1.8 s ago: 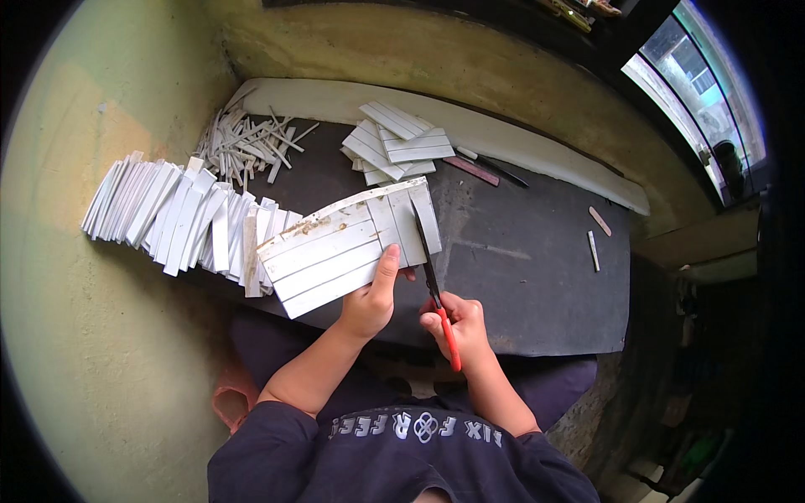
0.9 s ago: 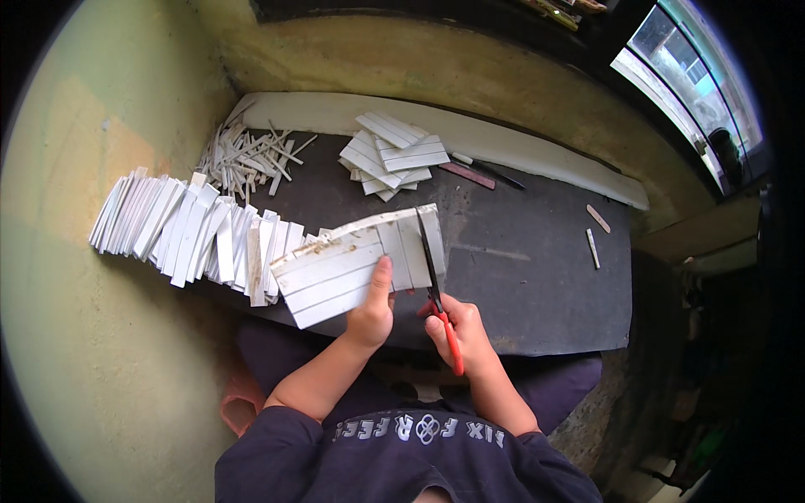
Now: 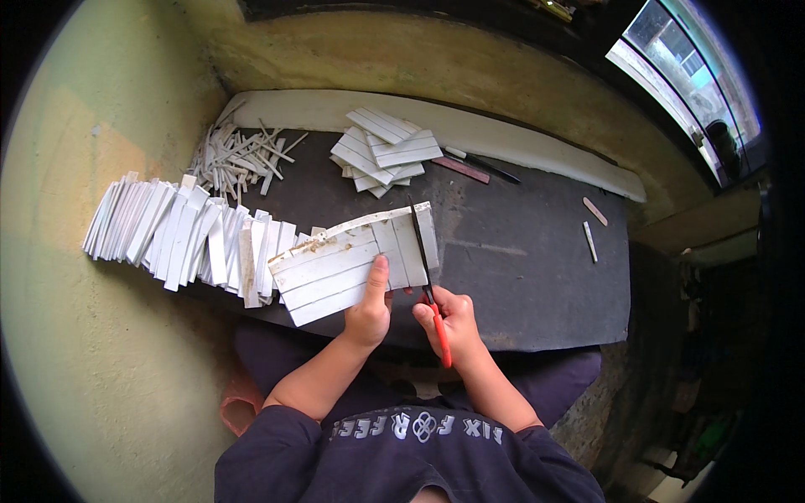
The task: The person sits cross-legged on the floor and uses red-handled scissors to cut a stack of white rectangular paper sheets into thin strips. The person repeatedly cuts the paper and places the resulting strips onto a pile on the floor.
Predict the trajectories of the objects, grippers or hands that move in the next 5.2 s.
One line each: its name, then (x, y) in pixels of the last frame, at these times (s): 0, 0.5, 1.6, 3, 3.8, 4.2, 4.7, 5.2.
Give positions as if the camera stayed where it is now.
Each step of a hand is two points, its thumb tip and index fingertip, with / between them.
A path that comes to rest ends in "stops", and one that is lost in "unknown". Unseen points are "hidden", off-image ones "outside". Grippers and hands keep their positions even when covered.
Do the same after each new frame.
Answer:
red-handled scissors: (430, 296) (424, 287) (428, 313) (428, 313) (424, 304) stops
white lined rectangular sheet: (355, 262) (347, 257) (344, 252) (345, 255) (339, 249) (339, 249) (340, 242) (349, 248)
left hand: (378, 256)/(392, 256) (372, 255)/(382, 242) (369, 261)/(371, 244) (369, 259)/(379, 245) (363, 252)/(373, 239) (365, 256)/(367, 235) (339, 246)/(350, 233) (352, 253)/(357, 235)
right hand: (406, 310)/(428, 315) (402, 304)/(425, 311) (411, 347)/(421, 319) (409, 346)/(427, 324) (401, 336)/(433, 321) (400, 335)/(434, 321) (401, 329)/(432, 319) (416, 330)/(420, 314)

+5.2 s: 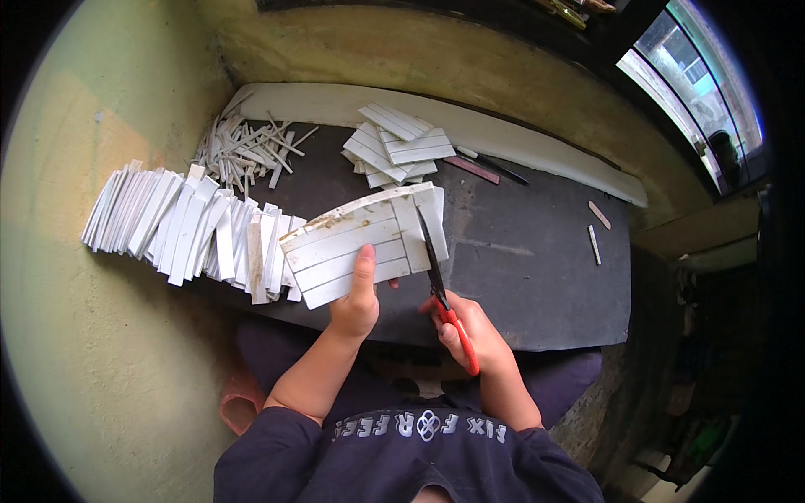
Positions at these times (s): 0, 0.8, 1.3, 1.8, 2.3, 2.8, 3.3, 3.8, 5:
red-handled scissors: (441, 299) (445, 290) (441, 289) (440, 287) (437, 284) (437, 284) (439, 278) (436, 308) (435, 307)
white lined rectangular sheet: (364, 244) (373, 251) (370, 251) (369, 251) (367, 249) (368, 247) (367, 247) (338, 235) (361, 243)
left hand: (367, 249)/(371, 231) (381, 255)/(387, 245) (378, 255)/(379, 239) (377, 254)/(383, 241) (373, 250)/(384, 243) (375, 249)/(386, 240) (375, 249)/(387, 241) (346, 242)/(369, 226) (372, 253)/(371, 223)
right hand: (430, 329)/(430, 312) (432, 310)/(427, 303) (421, 313)/(425, 306) (419, 306)/(427, 309) (414, 306)/(430, 309) (413, 305)/(429, 306) (418, 296)/(431, 303) (430, 345)/(423, 312) (424, 342)/(424, 311)

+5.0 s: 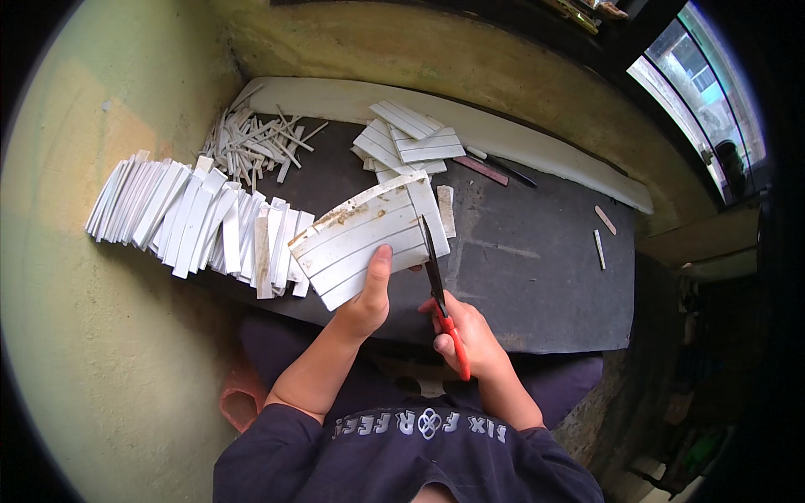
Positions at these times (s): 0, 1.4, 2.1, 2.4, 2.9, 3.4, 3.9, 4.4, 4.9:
red-handled scissors: (441, 307) (429, 294) (440, 294) (446, 289) (442, 285) (438, 283) (435, 282) (434, 279) (444, 276)
white lined rectangular sheet: (370, 240) (351, 227) (376, 237) (391, 243) (384, 241) (380, 238) (377, 235) (374, 233) (389, 243)
left hand: (380, 250)/(380, 221) (361, 236)/(356, 210) (374, 245)/(351, 205) (388, 251)/(372, 210) (384, 248)/(367, 209) (379, 244)/(359, 206) (378, 243)/(362, 208) (375, 243)/(380, 225) (392, 251)/(396, 233)
right hand: (430, 341)/(429, 310) (407, 323)/(439, 312) (425, 325)/(434, 311) (431, 319)/(433, 306) (419, 312)/(432, 312) (414, 307)/(436, 311) (414, 299)/(437, 308) (412, 299)/(435, 306) (429, 288)/(436, 301)

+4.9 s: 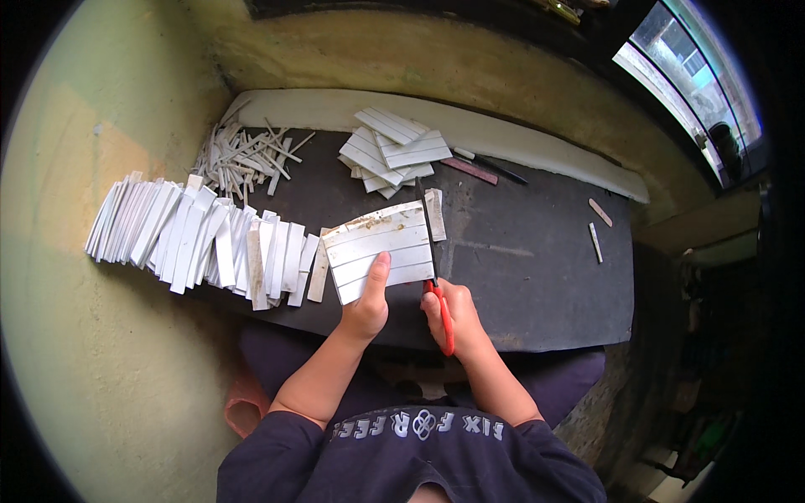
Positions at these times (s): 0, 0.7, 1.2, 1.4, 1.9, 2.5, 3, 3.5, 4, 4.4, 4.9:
red-handled scissors: (435, 279) (484, 312) (493, 357) (488, 367) (487, 362) (457, 291) (456, 294) (451, 288) (449, 284) (445, 283) (451, 300)
white lined rectangular sheet: (379, 250) (399, 239) (437, 280) (456, 301) (463, 299) (423, 213) (416, 213) (407, 207) (404, 204) (398, 207) (402, 241)
left hand: (381, 258)/(386, 240) (389, 260)/(387, 223) (428, 303)/(418, 256) (447, 320)/(442, 283) (456, 320)/(450, 278) (420, 231)/(412, 193) (411, 231)/(408, 196) (404, 224)/(398, 191) (403, 219)/(397, 188) (391, 213)/(380, 183) (396, 231)/(380, 201)
right hand: (421, 292)/(429, 305) (470, 349)/(475, 319) (485, 398)/(472, 357) (479, 408)/(466, 363) (475, 400)/(467, 352) (446, 321)/(440, 299) (442, 328)/(442, 309) (432, 319)/(446, 311) (430, 305)/(448, 310) (426, 304)/(449, 309) (438, 329)/(442, 314)

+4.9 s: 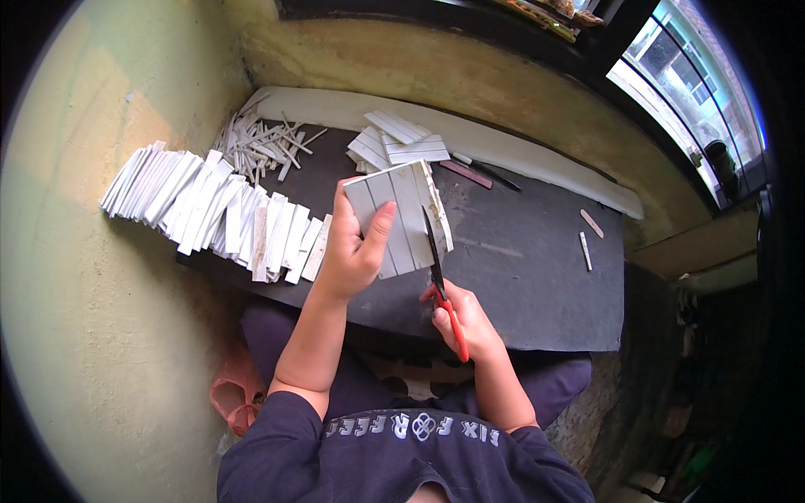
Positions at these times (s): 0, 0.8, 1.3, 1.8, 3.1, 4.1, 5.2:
white lined rectangular sheet: (398, 219) (405, 229) (402, 226) (412, 233) hidden (415, 246) (365, 184)
left hand: (392, 209)/(380, 182) (401, 218)/(391, 195) (395, 216)/(383, 193) (409, 224)/(396, 200) unknown

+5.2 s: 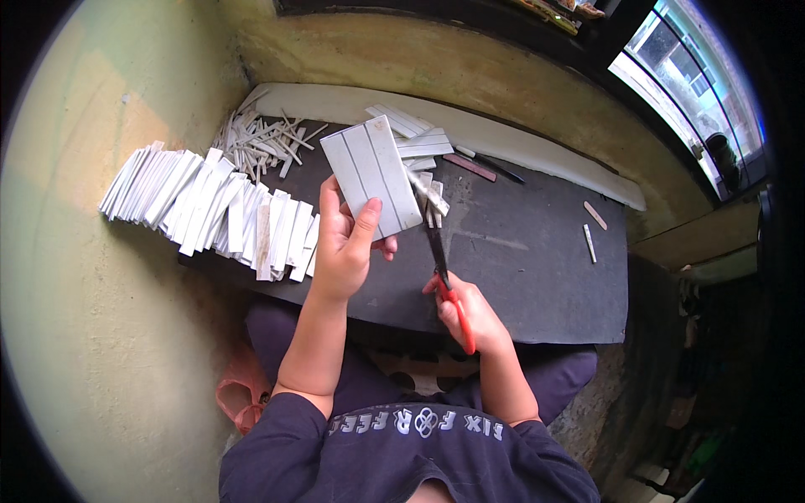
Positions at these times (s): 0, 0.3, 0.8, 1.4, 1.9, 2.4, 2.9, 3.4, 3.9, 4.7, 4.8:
red-handled scissors: (444, 278) (439, 285) (438, 280) (434, 274) (431, 270) (425, 276) (439, 279) (435, 274) (430, 271) (445, 274) (448, 274)
white lined rectangular sheet: (372, 179) (398, 184) (405, 185) (398, 181) (395, 180) (375, 190) (412, 220) (406, 217) (399, 213) (416, 237) (421, 243)
left hand: (378, 200)/(363, 172) (402, 208)/(382, 177) (410, 211)/(389, 179) (404, 203)/(390, 178) (401, 202)/(385, 173) (358, 179)/(362, 175) (399, 208)/(396, 201) (393, 207)/(392, 202) (387, 201)/(390, 194) (403, 207)/(398, 187) (409, 212)/(403, 193)
right hand: (436, 300)/(436, 292) (428, 317)/(430, 296) (427, 309)/(432, 298) (417, 302)/(435, 301) (412, 291)/(436, 301) (407, 301)/(438, 303) (423, 305)/(433, 301) (416, 302)/(434, 300) (409, 293)/(434, 299) (425, 291)/(434, 298) (429, 295)/(436, 301)

